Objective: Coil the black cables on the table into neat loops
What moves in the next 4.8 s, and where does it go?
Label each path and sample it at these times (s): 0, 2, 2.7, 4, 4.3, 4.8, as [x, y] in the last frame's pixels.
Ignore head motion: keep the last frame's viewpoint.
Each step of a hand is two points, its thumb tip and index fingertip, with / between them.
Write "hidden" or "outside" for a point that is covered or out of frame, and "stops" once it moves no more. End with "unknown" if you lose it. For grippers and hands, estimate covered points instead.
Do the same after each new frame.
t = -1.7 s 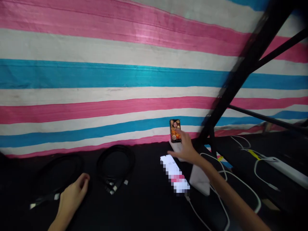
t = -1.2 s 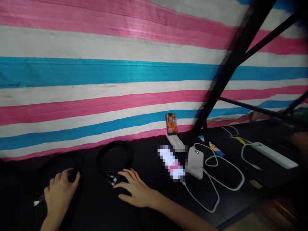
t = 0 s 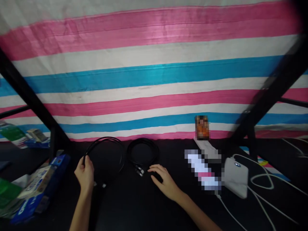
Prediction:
black cable: [104, 160] [143, 172] [142, 180] [141, 173] [136, 167] [142, 170]
right hand: [154, 176]/[149, 173] [169, 151]/[164, 145] [151, 162]/[150, 162] [151, 166]/[150, 157] [147, 171]/[146, 170] [156, 163]/[153, 162]

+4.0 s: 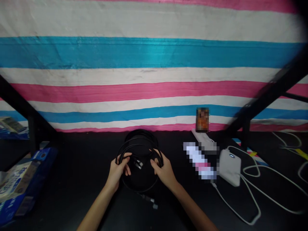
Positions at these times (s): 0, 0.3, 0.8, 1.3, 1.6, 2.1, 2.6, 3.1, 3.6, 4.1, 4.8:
black cable: [140, 166] [135, 160] [141, 164] [146, 170] [146, 177] [140, 165] [143, 159] [151, 150] [168, 151] [166, 169] [174, 146]
left hand: [130, 155]/[130, 153] [121, 151]/[122, 149] [129, 155]/[125, 149] [133, 160]/[134, 153] [132, 160]/[131, 151] [124, 152]/[126, 153] [121, 153]/[128, 155] [101, 160]/[108, 162] [21, 184]/[41, 184] [147, 166]/[145, 164] [143, 134]/[137, 153]
right hand: [152, 159]/[150, 150] [147, 164]/[145, 163] [157, 156]/[153, 154] [157, 155]/[156, 142] [157, 155]/[153, 149] [152, 159]/[154, 173] [160, 150]/[156, 161] [185, 145]/[176, 144] [259, 149]/[243, 142] [180, 171]/[167, 159] [216, 164]/[196, 140]

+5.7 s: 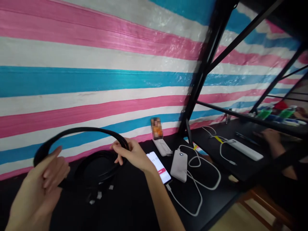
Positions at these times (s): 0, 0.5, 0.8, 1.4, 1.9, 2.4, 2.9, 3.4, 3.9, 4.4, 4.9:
black cable: [82, 157] [106, 135] [99, 140] [96, 167] [95, 174] stops
right hand: [113, 148]/[113, 150] [125, 136]/[131, 149] [109, 142]/[114, 152] [105, 156]/[107, 147] [112, 151]/[111, 145] [141, 134]/[139, 129] [163, 138]/[160, 132] [158, 138]/[156, 132] [159, 138]/[156, 133] [162, 138]/[160, 132] [161, 136]/[160, 131]

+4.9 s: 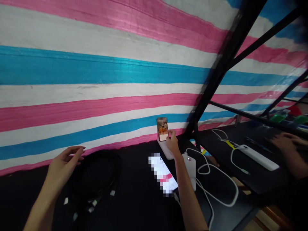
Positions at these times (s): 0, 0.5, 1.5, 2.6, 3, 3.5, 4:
black cable: [95, 176] [95, 176] [85, 183] [24, 208] outside outside [1, 218]
black cable: [98, 173] [98, 173] [89, 181] [36, 201] [10, 211] [3, 214] [17, 204]
black cable: [98, 175] [98, 175] [89, 182] [37, 203] [12, 213] [5, 216] [18, 206]
right hand: [167, 137]/[167, 131] [136, 152]/[132, 150] [106, 186]/[105, 172] [77, 219]/[71, 221] [74, 220]/[71, 221] [76, 219]/[70, 223] [80, 219]/[69, 224]

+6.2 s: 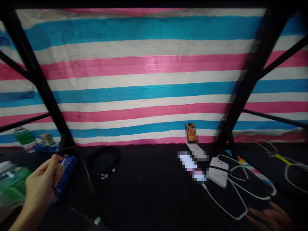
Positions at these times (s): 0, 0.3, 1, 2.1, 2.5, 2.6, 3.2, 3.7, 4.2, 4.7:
black cable: [144, 176] [137, 202] [145, 176] [156, 140] [154, 133] [155, 130] [154, 126] [157, 123] [155, 131] [152, 136]
left hand: [63, 155]/[64, 161] [87, 191]/[83, 206] [63, 170]/[64, 177] [141, 138]/[137, 137] [140, 131]/[136, 137] unknown

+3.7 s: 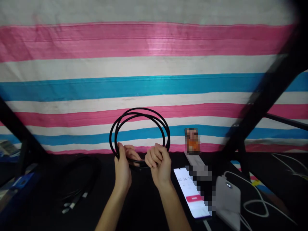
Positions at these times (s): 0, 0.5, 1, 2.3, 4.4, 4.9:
black cable: [140, 137] [138, 148] [131, 159] [130, 146] [130, 177] [130, 177]
black cable: [77, 180] [77, 180] [77, 180] [77, 180] hidden [25, 171]
left hand: [122, 142]/[134, 148] [124, 144]/[126, 148] [124, 148]/[118, 159] [119, 142]/[114, 150] unknown
right hand: [156, 143]/[161, 160] [151, 141]/[156, 134] [141, 149]/[140, 156] [139, 146]/[140, 151] [143, 177]/[142, 167] [133, 173]/[135, 163]

